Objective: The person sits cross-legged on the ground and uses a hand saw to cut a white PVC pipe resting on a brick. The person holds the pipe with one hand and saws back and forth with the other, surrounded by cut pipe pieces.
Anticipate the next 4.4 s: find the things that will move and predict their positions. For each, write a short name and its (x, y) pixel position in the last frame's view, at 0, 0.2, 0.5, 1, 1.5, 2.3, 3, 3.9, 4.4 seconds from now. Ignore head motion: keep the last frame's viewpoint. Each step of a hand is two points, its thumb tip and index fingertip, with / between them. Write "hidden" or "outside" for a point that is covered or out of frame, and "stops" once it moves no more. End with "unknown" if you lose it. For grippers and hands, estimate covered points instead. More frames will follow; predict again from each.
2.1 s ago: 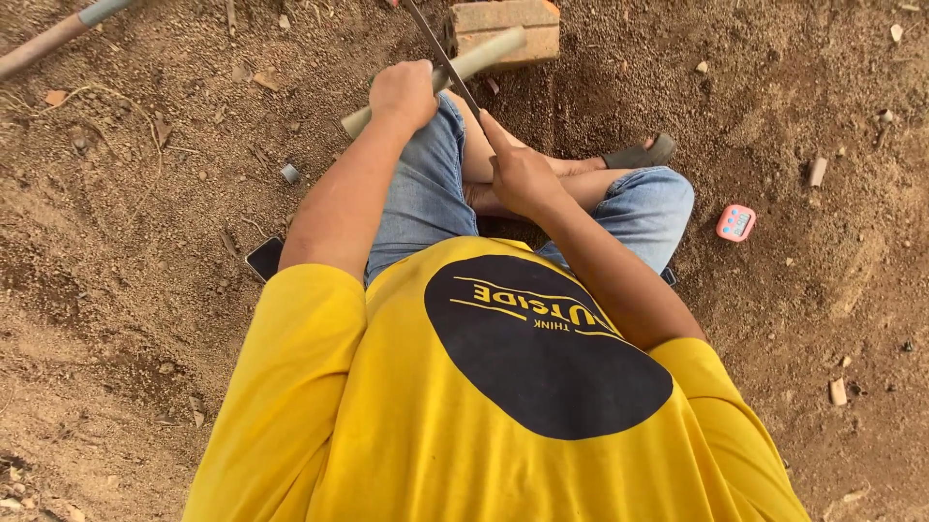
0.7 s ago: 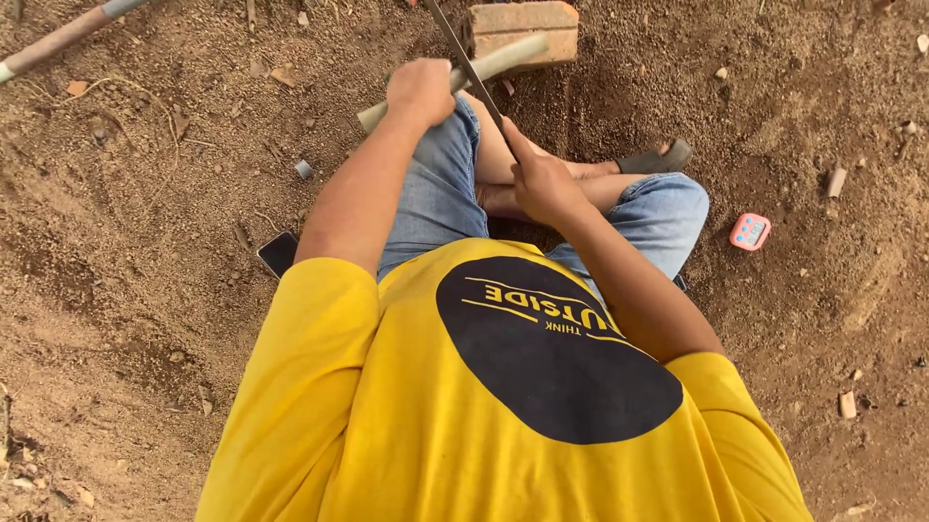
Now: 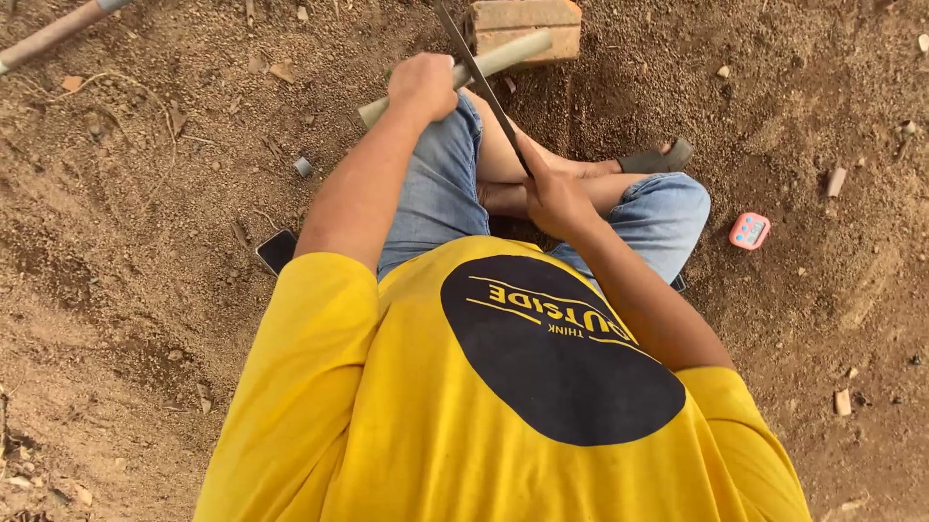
hand saw with black handle: (492, 100) (506, 124) (484, 86) (474, 78) (495, 112) (471, 62) (474, 76) (509, 122) (496, 100)
right hand: (532, 185)/(524, 136) (548, 211)/(539, 162) (526, 176)/(518, 127) (510, 160)/(501, 110) (532, 194)/(526, 147) (512, 151)/(505, 99) (513, 166)/(513, 110) (549, 207)/(550, 194) (537, 182)/(538, 168)

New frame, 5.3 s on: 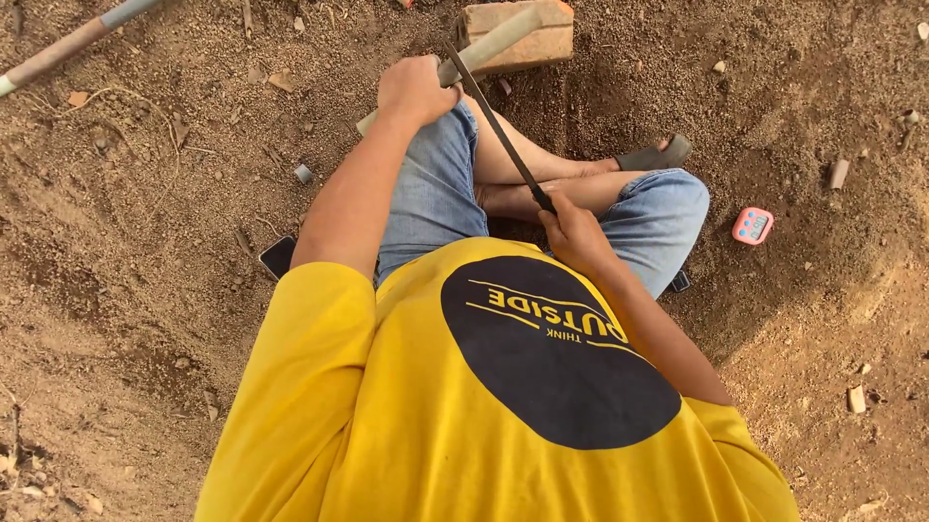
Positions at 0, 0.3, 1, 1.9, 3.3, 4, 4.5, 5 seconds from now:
hand saw with black handle: (502, 136) (540, 138) (517, 131) (507, 100) (498, 108) (482, 86) (495, 108) (492, 114)
left hand: (453, 89)/(434, 87) (453, 97)/(447, 102) (446, 116)/(445, 110) (444, 97)/(438, 87) (437, 88)/(430, 85) (433, 90)/(430, 84) (433, 81)/(423, 73) (423, 89)/(420, 85)
right hand: (546, 218)/(543, 203) (562, 213)/(560, 193) (539, 184)/(539, 158) (546, 188)/(545, 144) (542, 191)/(538, 152) (516, 165)/(513, 116) (535, 190)/(535, 160) (538, 193)/(535, 170)

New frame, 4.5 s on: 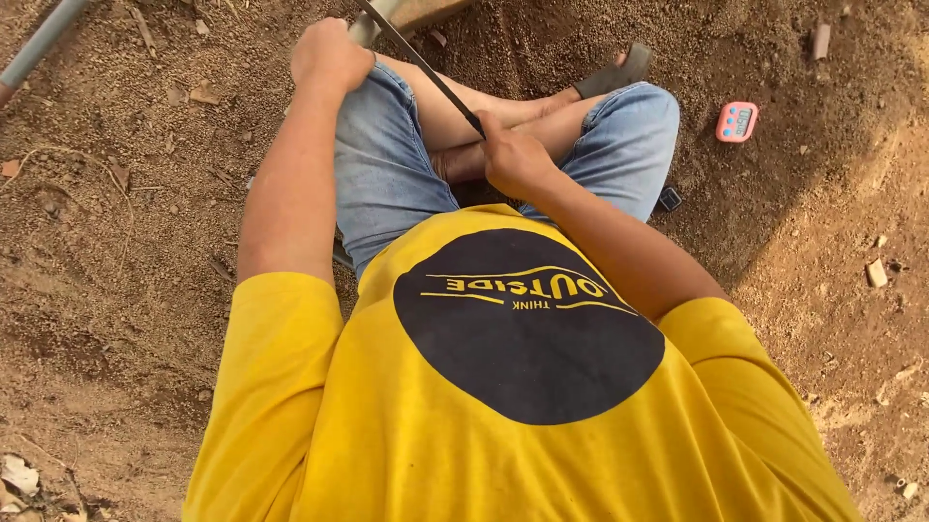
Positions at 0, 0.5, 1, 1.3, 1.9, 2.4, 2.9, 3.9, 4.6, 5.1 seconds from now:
white PVC pipe: (364, 29) (370, 44) (372, 46) (369, 44) (372, 44) (376, 50) (365, 48) stops
hand saw with black handle: (427, 70) (426, 77) (442, 91) (409, 57) (406, 57) (417, 68) (437, 88) (449, 92) (442, 94) (438, 87)
left hand: (360, 56)/(348, 49) (352, 67)/(349, 63) (361, 71)/(355, 64) (360, 69)/(352, 62) (362, 70)/(355, 65) (362, 72)/(361, 67) (360, 68)/(350, 49) (362, 66)/(348, 57) (359, 72)/(353, 60) (356, 71)/(354, 64)
right hand: (492, 147)/(485, 115) (495, 150)/(487, 126) (508, 171)/(511, 149) (464, 123)/(468, 107) (459, 121)/(463, 103) (471, 135)/(474, 120) (496, 156)/(496, 134) (513, 162)/(515, 147) (508, 169)/(511, 148) (507, 164)/(507, 139)

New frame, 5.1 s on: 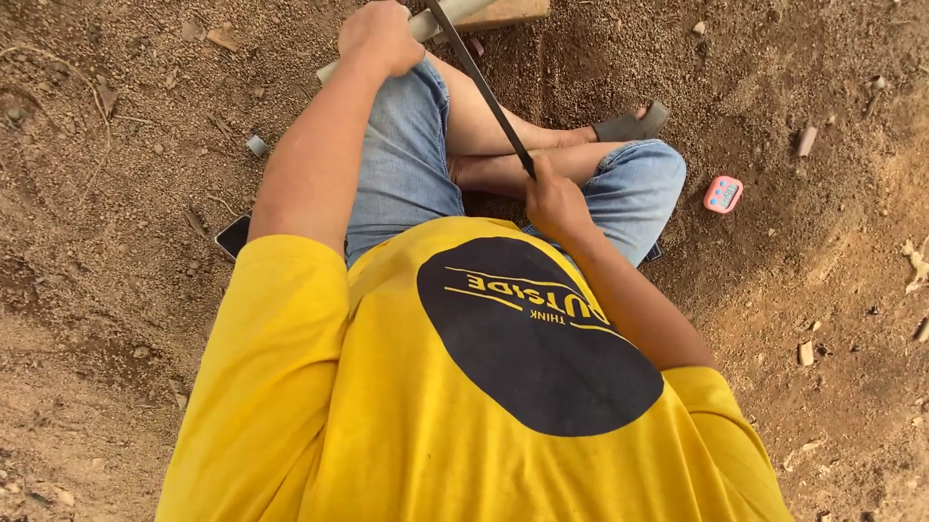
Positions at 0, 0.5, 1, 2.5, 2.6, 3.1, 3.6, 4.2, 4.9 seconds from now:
hand saw with black handle: (486, 91) (465, 54) (454, 16) (470, 103) (475, 110) (453, 70) (443, 50) (469, 108) (454, 55)
right hand: (532, 184)/(539, 160) (507, 140)/(509, 136) (486, 109)/(492, 102) (501, 167)/(501, 152) (515, 192)/(515, 181) (495, 172)/(504, 154) (475, 132)/(484, 120) (505, 195)/(505, 176) (495, 140)/(485, 89)

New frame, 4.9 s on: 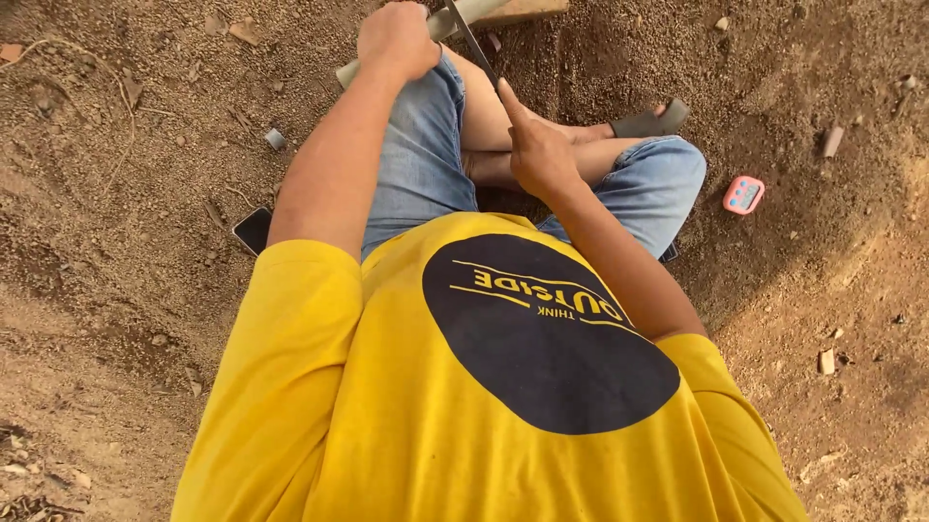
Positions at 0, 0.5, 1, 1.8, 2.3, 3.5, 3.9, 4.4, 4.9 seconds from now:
white PVC pipe: (438, 25) (433, 16) (433, 19) (428, 8) (431, 9) (444, 31) (439, 30) (446, 30) (446, 43)
hand saw with black handle: (476, 49) (500, 78) (497, 82) (506, 74) (497, 72) (499, 99) (483, 71) (474, 44) (487, 72)
left hand: (421, 44)/(418, 41) (419, 40)/(412, 31) (417, 45)/(411, 38) (424, 27)/(410, 23) (419, 34)/(408, 21) (425, 53)/(423, 42) (421, 54)/(415, 44) (426, 52)/(422, 43) (429, 61)/(426, 52)
right hand: (516, 135)/(507, 83) (533, 176)/(541, 123) (544, 187)/(543, 138) (544, 176)/(547, 124) (538, 179)/(542, 127) (542, 205)/(544, 159) (516, 157)/(515, 99) (502, 144)/(505, 79) (526, 178)/(524, 124)

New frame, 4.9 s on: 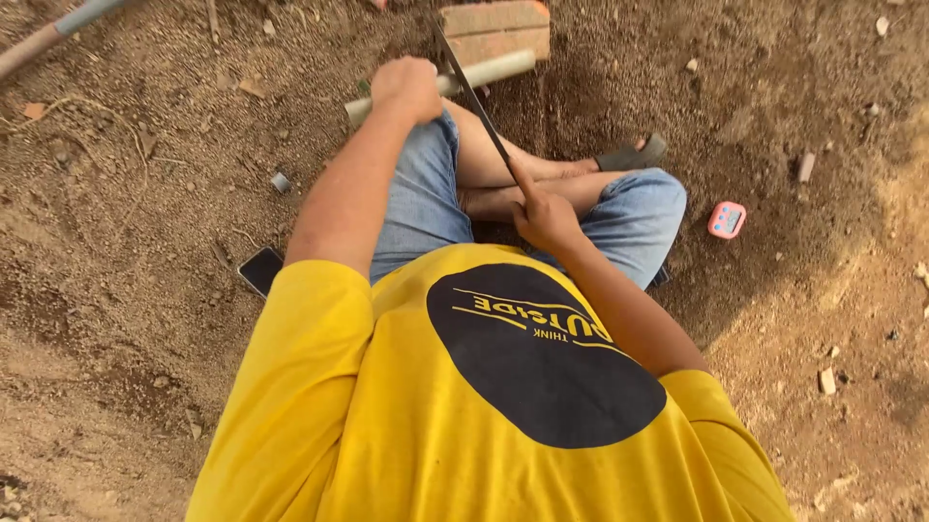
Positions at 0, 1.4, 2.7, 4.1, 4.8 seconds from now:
white PVC pipe: (443, 86) (429, 70) (437, 75) (428, 58) (433, 63)
hand saw with black handle: (480, 110) (450, 63) (450, 64) (491, 122) (503, 128)
left hand: (427, 102)/(425, 94) (417, 86)/(412, 82) (423, 92)/(415, 89) (418, 84)/(413, 76) (420, 86)/(414, 79)
right hand: (520, 205)/(517, 155) (477, 171)/(479, 114) (484, 185)/(489, 126) (533, 215)/(536, 167) (552, 206)/(555, 180)

